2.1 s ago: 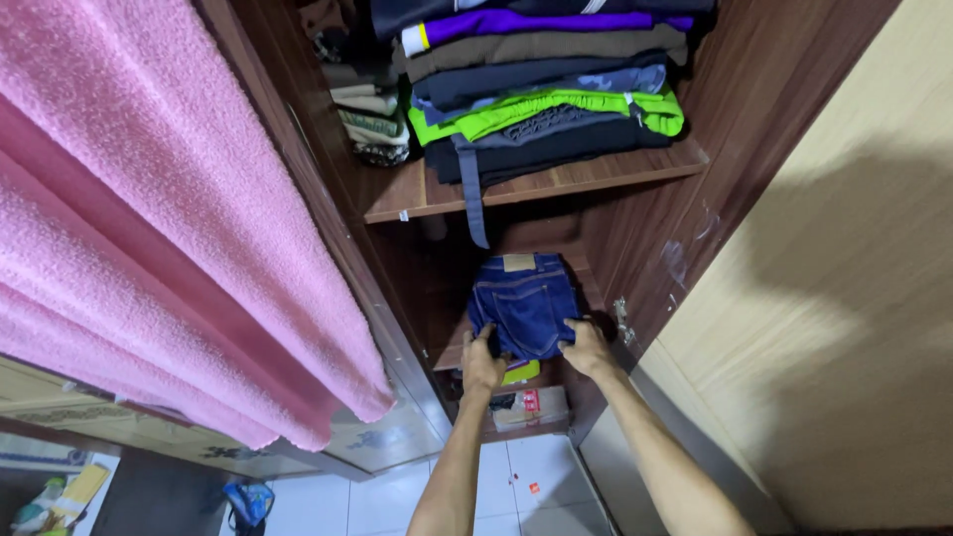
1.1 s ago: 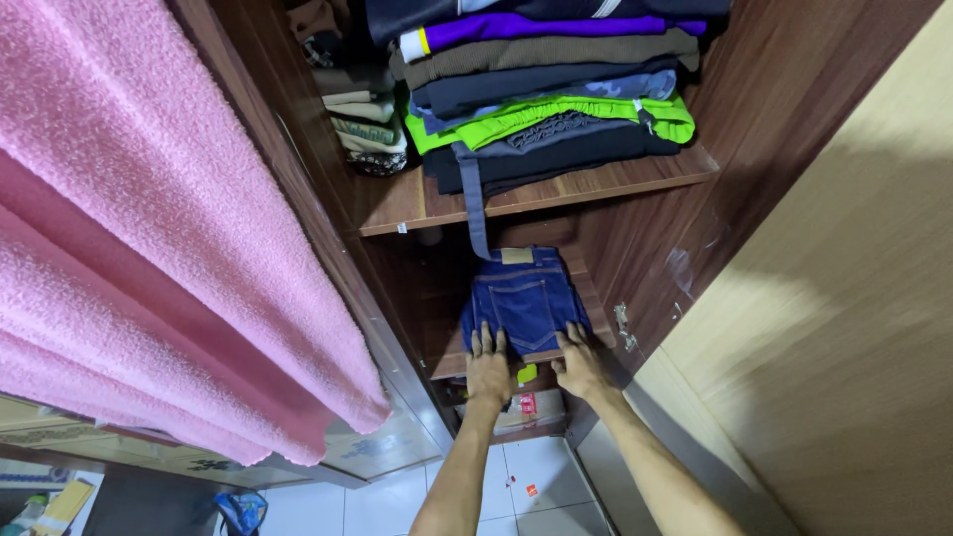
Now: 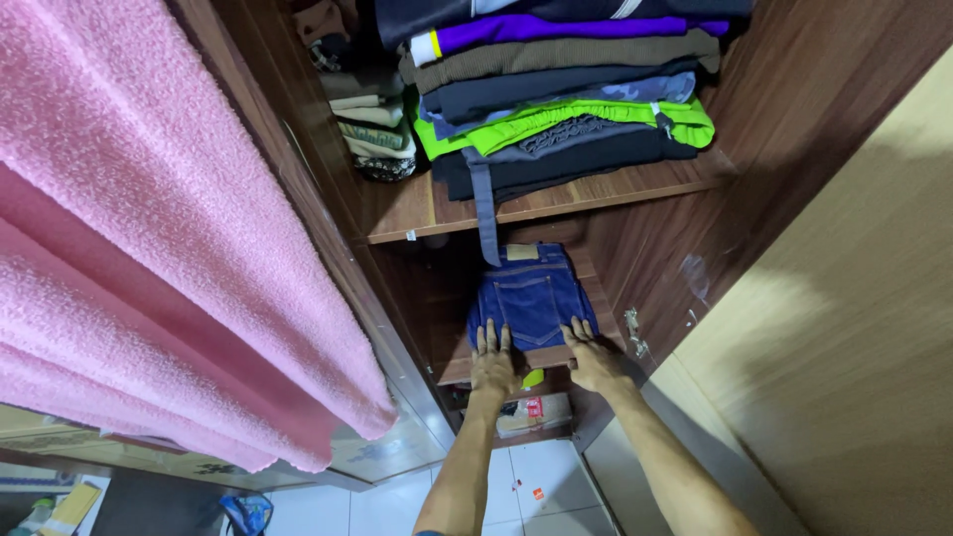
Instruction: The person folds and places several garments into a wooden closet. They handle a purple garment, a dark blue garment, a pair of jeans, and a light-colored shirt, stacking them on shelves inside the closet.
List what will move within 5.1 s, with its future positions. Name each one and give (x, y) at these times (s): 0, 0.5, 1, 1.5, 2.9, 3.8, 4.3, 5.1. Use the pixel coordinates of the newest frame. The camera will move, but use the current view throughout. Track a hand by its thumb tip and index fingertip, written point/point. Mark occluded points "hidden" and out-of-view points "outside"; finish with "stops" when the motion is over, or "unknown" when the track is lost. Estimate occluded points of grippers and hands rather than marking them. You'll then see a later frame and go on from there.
left hand: (531, 374)/(505, 324) (521, 359)/(498, 335) (523, 367)/(502, 348) (523, 382)/(503, 358) (522, 493)/(486, 459) outside outside outside
right hand: (569, 363)/(564, 328) (570, 364)/(572, 335) (562, 367)/(573, 343) (564, 379)/(578, 352) (565, 469)/(566, 425) outside/(476, 506) outside outside

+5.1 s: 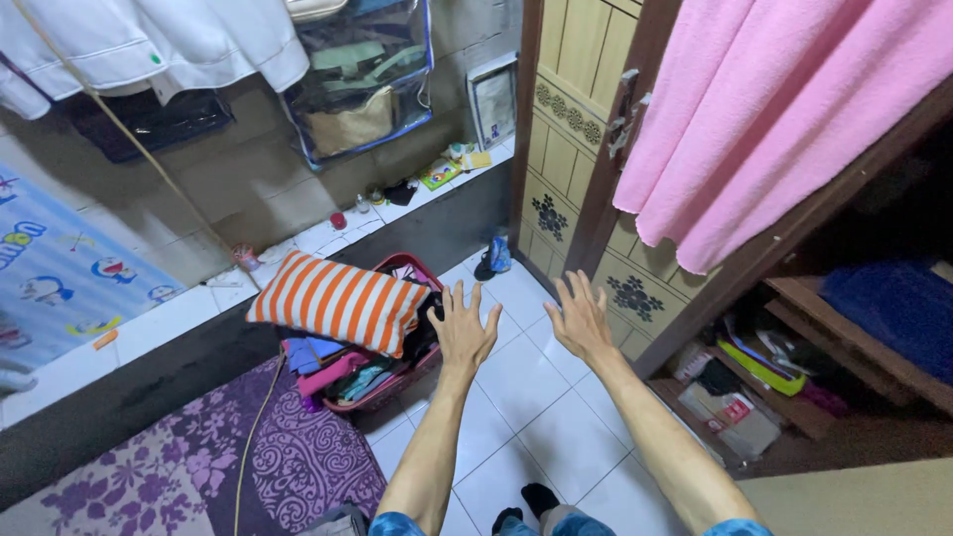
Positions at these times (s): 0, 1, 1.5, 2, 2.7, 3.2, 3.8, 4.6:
left hand: (500, 305)/(478, 287) (431, 322)/(402, 319) (401, 354)/(369, 352) (354, 408)/(320, 411) (296, 506)/(261, 521) outside outside outside
right hand: (545, 302)/(554, 280) (469, 297)/(464, 274) (434, 321)/(427, 297) (391, 359)/(380, 333) (330, 431)/(313, 406) (312, 468)/(293, 448) (307, 488)/(289, 472) (304, 499)/(292, 486)

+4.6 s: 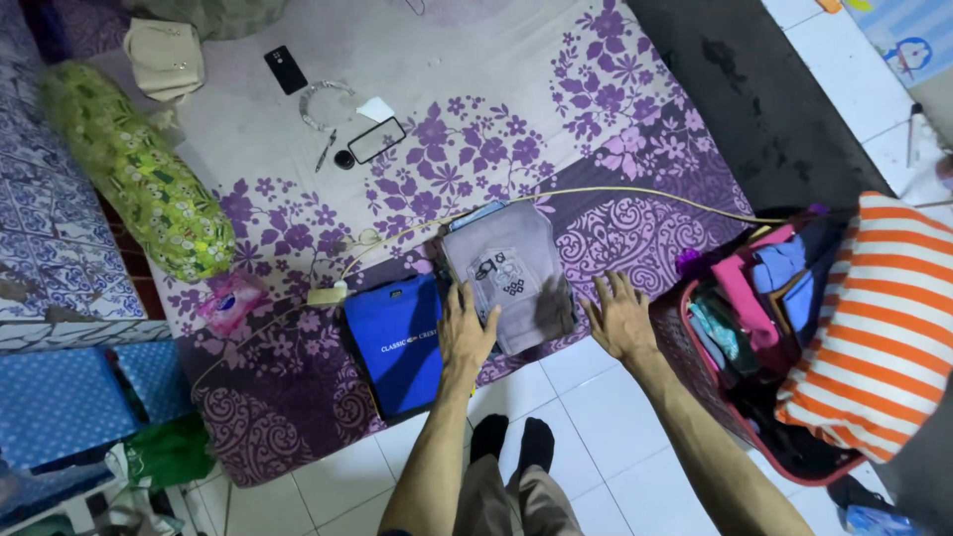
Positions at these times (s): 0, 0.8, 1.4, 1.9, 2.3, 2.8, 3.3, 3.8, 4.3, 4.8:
folded gray-lavender embroidered jeans: (508, 277) (508, 277) (504, 271) (505, 275) (511, 274) (525, 289) (534, 302) (552, 319) (570, 328) (610, 350)
left hand: (497, 307)/(467, 282) (496, 302)/(460, 272) (491, 301)/(455, 285) (486, 298)/(468, 299) (491, 295)/(471, 298) (499, 297)/(478, 290) (513, 308)/(488, 298) (528, 315)/(507, 294) (538, 318)/(517, 298) (577, 326)/(553, 295)
right hand: (581, 299)/(594, 277) (554, 285)/(564, 266) (537, 284)/(554, 268) (539, 290)/(551, 280) (536, 283)/(550, 277) (554, 302)/(565, 298) (562, 313)/(578, 308) (573, 319)/(584, 321) (599, 329)/(605, 335) (642, 352)/(649, 354)

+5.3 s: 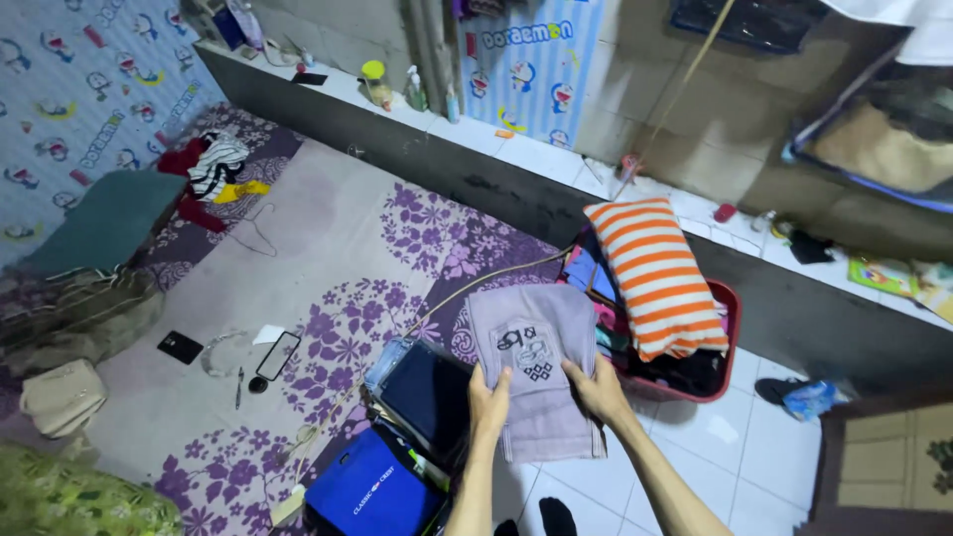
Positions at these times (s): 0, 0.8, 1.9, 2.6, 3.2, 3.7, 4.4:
folded gray-lavender embroidered jeans: (536, 368) (623, 366) (759, 390) (800, 444) outside outside outside
left hand: (507, 370)/(494, 357) (597, 355)/(569, 337) (729, 365)/(715, 343) (781, 410)/(776, 378) (842, 512)/(858, 487) outside outside
right hand: (564, 363)/(573, 353) (660, 360)/(668, 361) (810, 401)/(812, 406) (853, 482)/(853, 493) outside outside outside

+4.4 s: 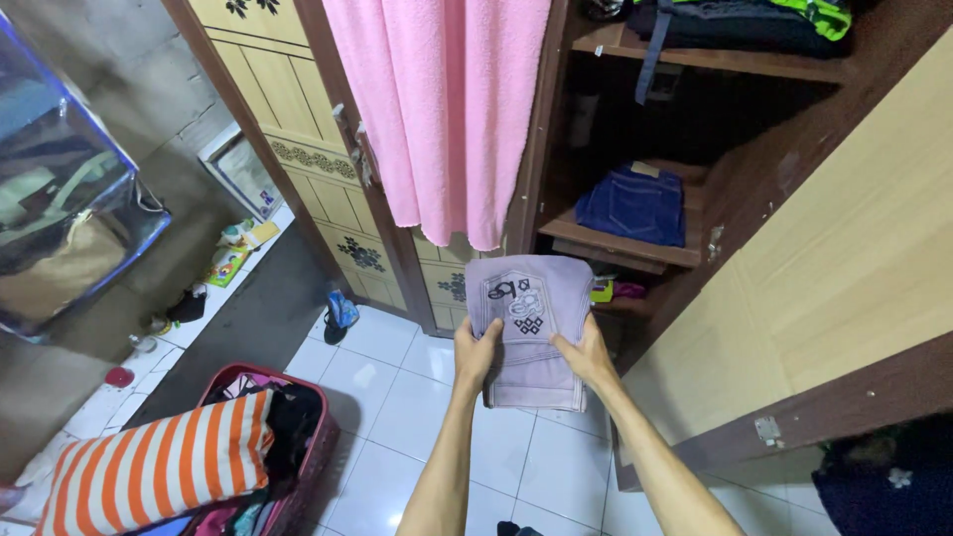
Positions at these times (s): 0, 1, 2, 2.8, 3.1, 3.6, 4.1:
folded gray-lavender embroidered jeans: (530, 326) (577, 303) (594, 275) (621, 234) (629, 227) (638, 202) (635, 194)
left hand: (500, 319)/(491, 313) (550, 300)/(545, 276) (563, 252)/(560, 232) (590, 210)/(593, 192) (608, 201)/(602, 180) (619, 211)/(605, 165) (613, 214)/(591, 181)
right hand: (551, 334)/(566, 310) (601, 315)/(627, 289) (623, 259)/(642, 257) (635, 242)/(646, 239) (646, 239)/(653, 239) (658, 221)/(672, 220) (639, 217)/(661, 212)

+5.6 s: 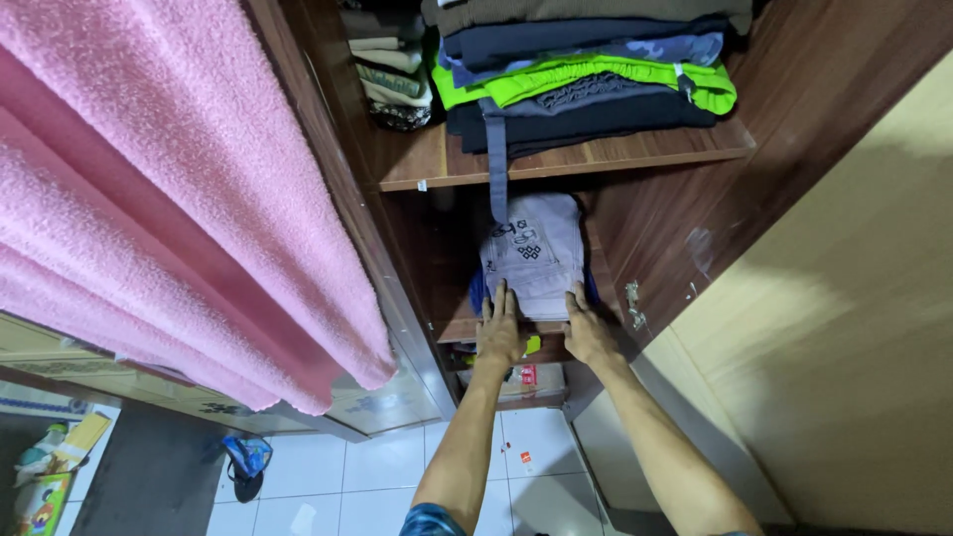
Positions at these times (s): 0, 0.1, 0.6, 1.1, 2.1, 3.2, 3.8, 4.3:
left hand: (529, 341)/(509, 292) (528, 344)/(511, 296) (525, 339)/(510, 309) (525, 360)/(506, 332) (511, 415)/(488, 387) (454, 492)/(418, 469) outside outside
right hand: (563, 328)/(567, 296) (563, 327)/(568, 297) (564, 332)/(572, 310) (561, 358)/(570, 337) (545, 401)/(549, 372) (498, 453)/(497, 417) (425, 532)/(422, 490) outside

